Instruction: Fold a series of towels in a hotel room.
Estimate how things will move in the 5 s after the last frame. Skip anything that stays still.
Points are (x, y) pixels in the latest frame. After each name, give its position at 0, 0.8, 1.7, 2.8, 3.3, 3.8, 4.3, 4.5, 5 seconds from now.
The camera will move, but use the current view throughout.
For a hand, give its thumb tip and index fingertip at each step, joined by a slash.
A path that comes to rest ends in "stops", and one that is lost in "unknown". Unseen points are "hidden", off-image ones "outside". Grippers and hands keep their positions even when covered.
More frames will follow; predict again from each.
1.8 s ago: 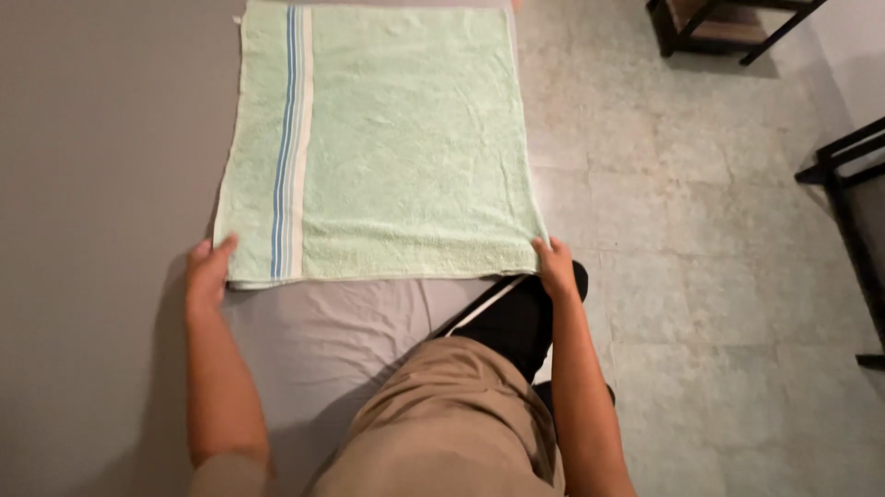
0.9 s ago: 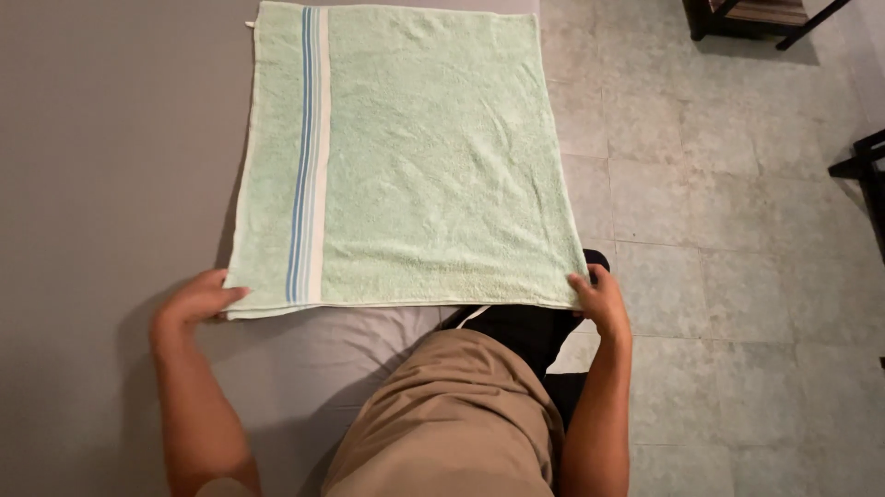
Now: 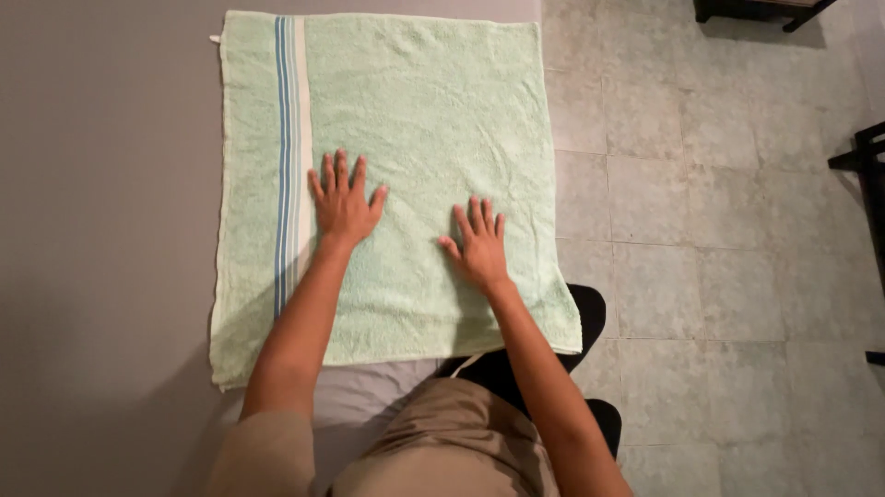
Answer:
left hand: (385, 190)/(362, 160) (355, 192)/(332, 161) (359, 202)/(337, 171) (310, 86)/(285, 58) (308, 124)/(287, 96) (308, 125)/(282, 97) (300, 127)/(277, 100) (290, 139)/(268, 118) (273, 269)/(252, 245)
right hand: (440, 240)/(456, 208) (431, 178)/(442, 149) (402, 148)/(414, 121) (419, 160)/(434, 133) (415, 143)/(419, 109) (503, 95)/(531, 75) (511, 194)/(530, 173) (506, 235)/(527, 218) (519, 269)/(530, 273)

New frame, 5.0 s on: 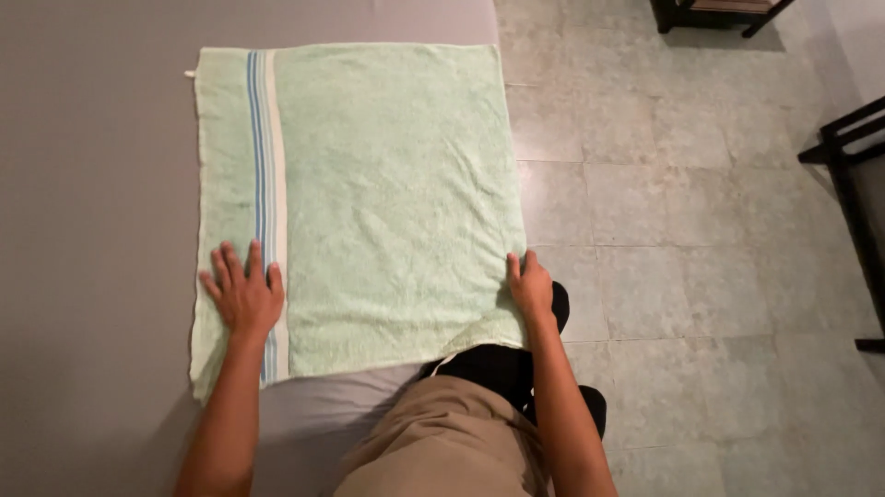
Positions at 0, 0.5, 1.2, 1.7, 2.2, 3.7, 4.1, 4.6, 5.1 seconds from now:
light green towel with blue stripes: (359, 204) (369, 184) (368, 188) (353, 244) (365, 263) (404, 184) stops
left hand: (274, 267)/(253, 244) (260, 271)/(201, 277) (224, 248)/(191, 238) (102, 306)/(113, 299) (121, 302)/(114, 291) (263, 155)/(232, 154) (235, 133)/(227, 142) (236, 127)/(229, 131) (230, 122)/(226, 125)
right hand: (511, 256)/(521, 260) (518, 262)/(537, 253) (543, 254)/(549, 227) (607, 299)/(603, 301) (654, 360)/(643, 366) (547, 160)/(559, 164) (559, 147)/(563, 152) (555, 142)/(556, 154) (556, 136)/(557, 148)

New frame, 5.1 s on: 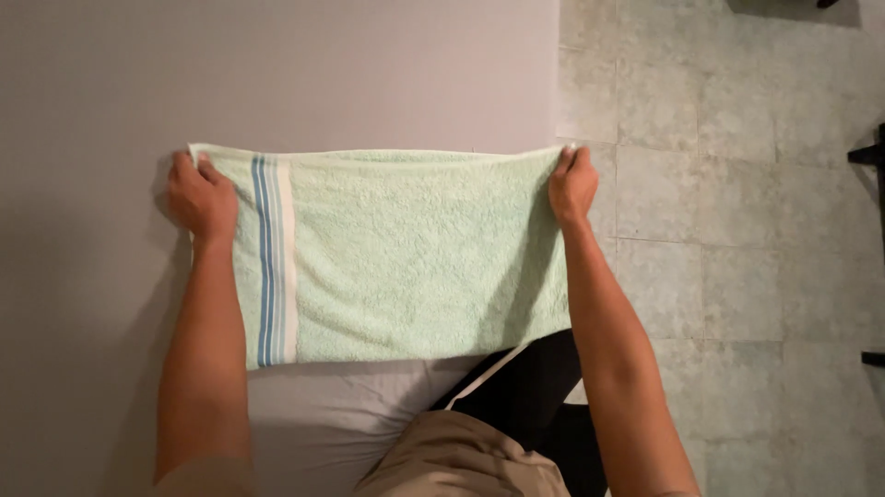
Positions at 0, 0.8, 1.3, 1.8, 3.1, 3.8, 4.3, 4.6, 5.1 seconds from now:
light green towel with blue stripes: (387, 257) (402, 257) (383, 248) (367, 222) stops
left hand: (199, 159)/(195, 163) (233, 163)/(220, 165) (216, 154)/(196, 156) (304, 174)/(273, 148) (268, 163)/(237, 137) (247, 160)/(218, 132) (308, 162)/(293, 150) (443, 231)/(436, 195) (254, 216)/(218, 188)
right hand: (570, 149)/(571, 161) (444, 152)/(432, 141) (517, 186)/(537, 161) (512, 235)/(530, 230) (511, 232)/(525, 210) (442, 196)/(459, 166) (516, 218)/(542, 210) (528, 219)/(550, 215) (530, 223)/(551, 219)

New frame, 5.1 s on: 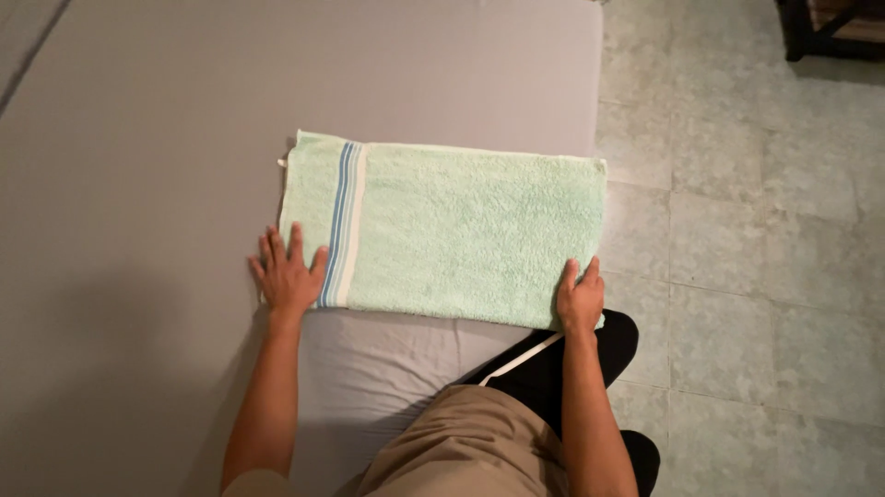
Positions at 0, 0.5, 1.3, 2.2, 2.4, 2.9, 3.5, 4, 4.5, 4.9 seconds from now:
light green towel with blue stripes: (445, 232) (445, 232) (405, 232) (395, 211) (381, 209) (367, 223) (440, 190) stops
left hand: (323, 251)/(296, 227) (398, 284)/(384, 253) (302, 260)/(255, 249) (269, 272)/(253, 279) (238, 269)/(217, 268) (309, 220)/(269, 205) (405, 217)/(386, 188) (409, 206)/(392, 177) (457, 196)/(444, 165) (446, 203)/(435, 174)
right hand: (574, 262)/(595, 260) (558, 269)/(581, 287) (570, 265)/(586, 264) (555, 268)/(579, 254) (565, 261)/(567, 265) (544, 264)/(555, 251) (403, 200)/(416, 171) (514, 181)/(541, 168) (543, 198)/(572, 182) (472, 224)/(491, 207)

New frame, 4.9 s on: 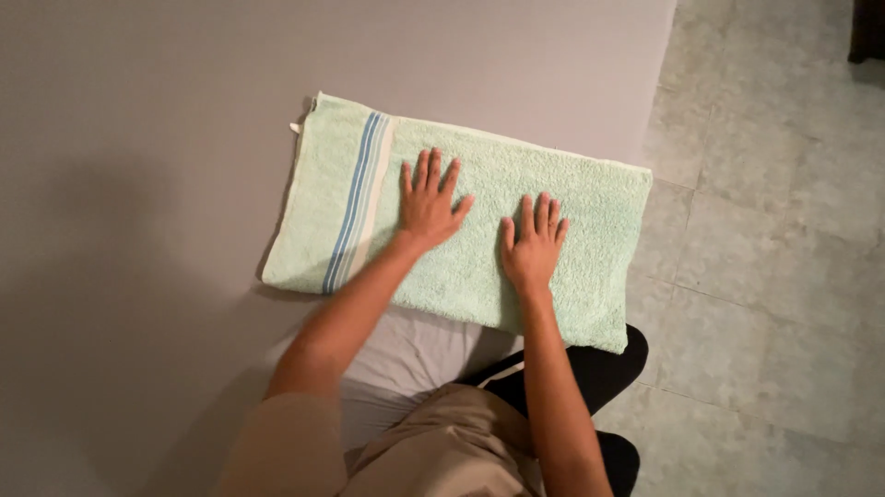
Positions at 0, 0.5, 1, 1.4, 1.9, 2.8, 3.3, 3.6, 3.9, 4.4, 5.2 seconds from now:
light green towel with blue stripes: (460, 224) (460, 224) (460, 224) (460, 224) (460, 224) (460, 224) (460, 224) (460, 224) (460, 224) (514, 146) (445, 162)
left hand: (472, 197)/(459, 161) (371, 127)/(356, 94) (369, 125)/(351, 90) (419, 202)/(413, 167) (416, 192)/(402, 155) (435, 208)/(426, 168) (428, 197)/(426, 163) (444, 185)/(443, 151) (487, 192)/(480, 155) (499, 223)/(497, 185) (544, 228)/(527, 174)
right hand: (503, 219)/(524, 197) (515, 224)/(537, 202) (514, 227)/(535, 203) (513, 212)/(534, 189) (522, 224)/(544, 203) (535, 234)/(558, 215) (437, 200)/(459, 168) (547, 195)/(581, 169) (607, 216)/(638, 219) (601, 217)/(618, 234) (529, 182)/(539, 168)

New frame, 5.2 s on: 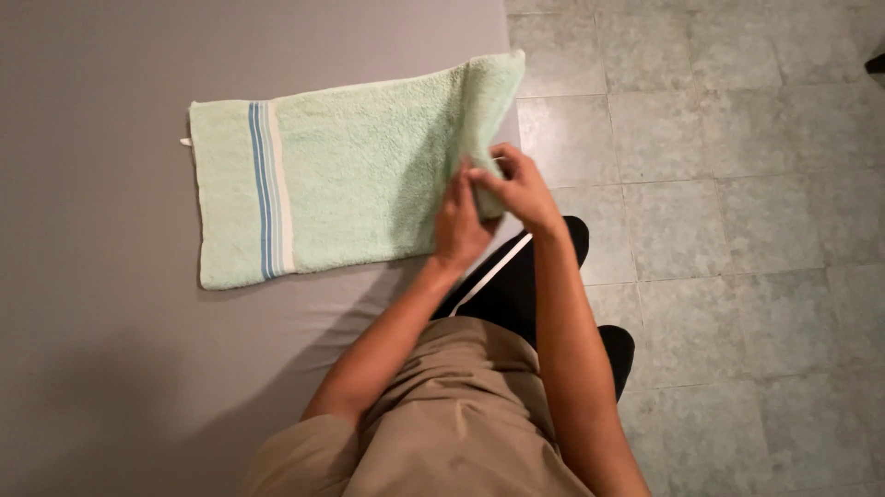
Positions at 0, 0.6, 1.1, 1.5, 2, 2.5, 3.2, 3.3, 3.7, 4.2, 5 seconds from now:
light green towel with blue stripes: (353, 177) (283, 169) (295, 189) (299, 186) (360, 186) (397, 180) (397, 219) (392, 229) (392, 229) (392, 229) (387, 245)
left hand: (500, 211)/(467, 162) (256, 242)/(241, 248) (284, 283)/(284, 290) (282, 268)/(274, 273) (285, 174)/(263, 177) (338, 198)/(298, 198) (335, 229)/(302, 220) (339, 214)/(305, 207) (335, 201)/(305, 205) (337, 212)/(304, 199) (298, 186)/(284, 183)
right hand: (469, 170)/(478, 153) (433, 161)/(430, 155) (395, 129)/(412, 110) (384, 112)/(402, 113) (486, 204)/(498, 198) (501, 191)/(522, 176) (502, 222)/(506, 207) (489, 258)/(470, 255) (545, 464)/(531, 468) (498, 234)/(499, 226) (496, 172)/(507, 169)

